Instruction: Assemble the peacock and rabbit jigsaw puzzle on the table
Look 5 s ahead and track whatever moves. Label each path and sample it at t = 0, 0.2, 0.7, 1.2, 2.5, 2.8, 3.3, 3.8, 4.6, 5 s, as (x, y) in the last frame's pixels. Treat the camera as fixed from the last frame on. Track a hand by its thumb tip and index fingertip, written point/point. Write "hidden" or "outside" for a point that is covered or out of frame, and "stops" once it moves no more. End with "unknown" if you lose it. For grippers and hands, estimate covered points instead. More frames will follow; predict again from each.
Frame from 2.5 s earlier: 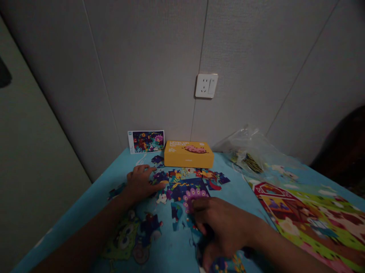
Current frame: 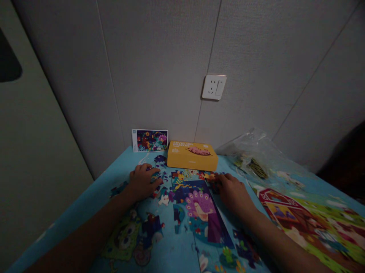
left hand: (158, 178)/(159, 171) (161, 181)/(160, 174) (160, 183)/(159, 174) (161, 183)/(162, 172) (145, 164)/(142, 162) (148, 180)/(147, 171) (152, 186)/(145, 173) (149, 216)/(142, 206) (152, 218)/(143, 204) (167, 202)/(154, 199)
right hand: (223, 185)/(216, 178) (222, 185)/(216, 178) (219, 185)/(215, 178) (217, 174)/(218, 173) (217, 179)/(213, 178) (215, 180)/(212, 179) (215, 180)/(213, 180) (199, 202)/(196, 198) (202, 262)/(186, 219) (193, 259)/(186, 226)

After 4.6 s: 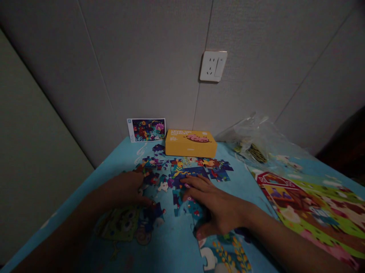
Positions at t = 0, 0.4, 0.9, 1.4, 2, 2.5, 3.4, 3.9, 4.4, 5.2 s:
puzzle piece with small white rabbit: (164, 185) (164, 183) (178, 214) (179, 234) (179, 234) (170, 223) stops
puzzle piece with rabbit head and purple leaves: (163, 165) (163, 165) (163, 165) (163, 165) (163, 165) (163, 165) (166, 180) (167, 180) (183, 196) (180, 239)
left hand: (152, 204)/(143, 191) (165, 188)/(152, 186) (181, 201)/(172, 209) (169, 212)/(183, 211) (176, 227)/(181, 220) (181, 253)/(199, 218) (169, 185)/(169, 173) (168, 186)/(167, 176) (180, 188)/(178, 187) (181, 211)/(183, 209)
right hand: (200, 240)/(184, 203) (191, 237)/(184, 209) (188, 207)/(196, 212) (189, 231)/(185, 209) (187, 228)/(186, 206) (194, 192)/(197, 190) (214, 168)/(213, 165) (216, 168)/(213, 165) (186, 202)/(191, 207) (192, 235)/(193, 240)

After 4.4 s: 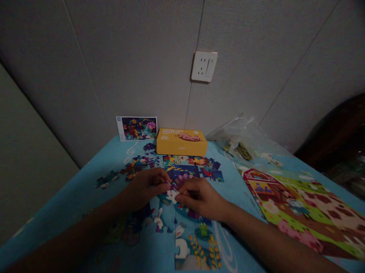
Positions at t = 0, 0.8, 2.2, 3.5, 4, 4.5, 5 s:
puzzle piece with rabbit head and purple leaves: (172, 194) (168, 237) (165, 250) (166, 247) (166, 247) (166, 247) (169, 249)
left hand: (170, 186)/(168, 185) (170, 209)/(172, 207) (157, 263)/(169, 231) (158, 268)/(169, 231) (159, 263)/(166, 236) (161, 258)/(167, 235) (166, 221)/(171, 209)
right hand: (176, 200)/(180, 205) (181, 232)/(181, 237) (177, 253)/(187, 243) (175, 256)/(186, 241) (176, 256)/(185, 241) (175, 256)/(186, 243) (176, 228)/(187, 222)

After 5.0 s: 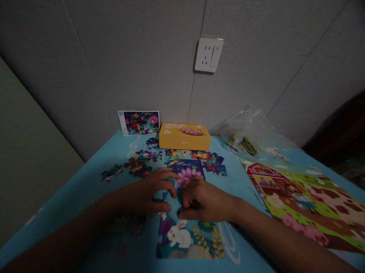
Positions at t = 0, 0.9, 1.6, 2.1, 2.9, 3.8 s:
orange and yellow puzzle piece: (203, 156) (201, 156) (181, 172) (164, 164) (174, 177) hidden
red-brown puzzle piece: hidden hidden hidden (184, 171) (181, 185) (212, 158)
left hand: (170, 212)/(175, 201) (167, 197)/(173, 176) (172, 186)/(175, 159) (162, 163)/(163, 159) (173, 186)/(178, 178) (148, 157)/(148, 155)
right hand: (179, 219)/(191, 214) (204, 159)/(204, 156) (186, 180)/(187, 169) (190, 173)/(187, 169) (183, 184)/(186, 188) (212, 164)/(213, 162)

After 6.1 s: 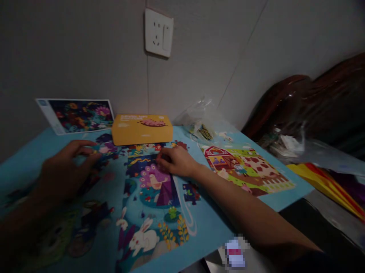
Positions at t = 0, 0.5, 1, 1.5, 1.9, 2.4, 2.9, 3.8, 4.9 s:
teal and purple puzzle piece: hidden (169, 145) (169, 145) (167, 138) (167, 142) (166, 144) hidden hidden hidden
left hand: (97, 154)/(92, 146) (100, 155)/(109, 153) (95, 170)/(85, 166) (108, 162)/(110, 151) (112, 167)/(115, 160) (104, 158)/(102, 146) (107, 150)/(102, 145) (128, 163)/(129, 157) (124, 165)/(139, 155)
right hand: (158, 161)/(159, 162) (147, 169)/(156, 176) (151, 164)/(158, 171) (169, 143)/(173, 149) (169, 143)/(177, 154) (163, 151)/(168, 159) (160, 153)/(160, 152) (156, 155)/(156, 144) (150, 167)/(140, 155)

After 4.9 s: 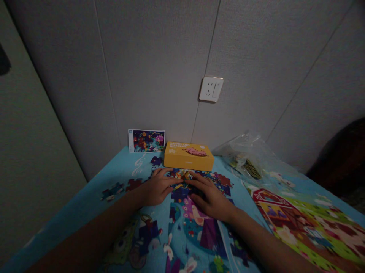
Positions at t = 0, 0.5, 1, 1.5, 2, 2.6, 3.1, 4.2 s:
puzzle piece with yellow striped pattern: (183, 176) (184, 176) (184, 178) (180, 180) (181, 181) (185, 194) (184, 195) (180, 193)
left hand: (171, 188)/(183, 181) (171, 187)/(180, 179) (171, 187)/(178, 178) (171, 187)/(177, 172) (175, 181)/(180, 177) (180, 190)/(184, 189) (177, 191)/(184, 187) (171, 191)/(177, 186)
right hand: (193, 196)/(185, 181) (193, 198)/(183, 182) (192, 198)/(182, 181) (193, 199)/(184, 181) (192, 200)/(183, 182) (190, 199)/(192, 202) (189, 201)/(189, 200) (190, 200)/(187, 195)

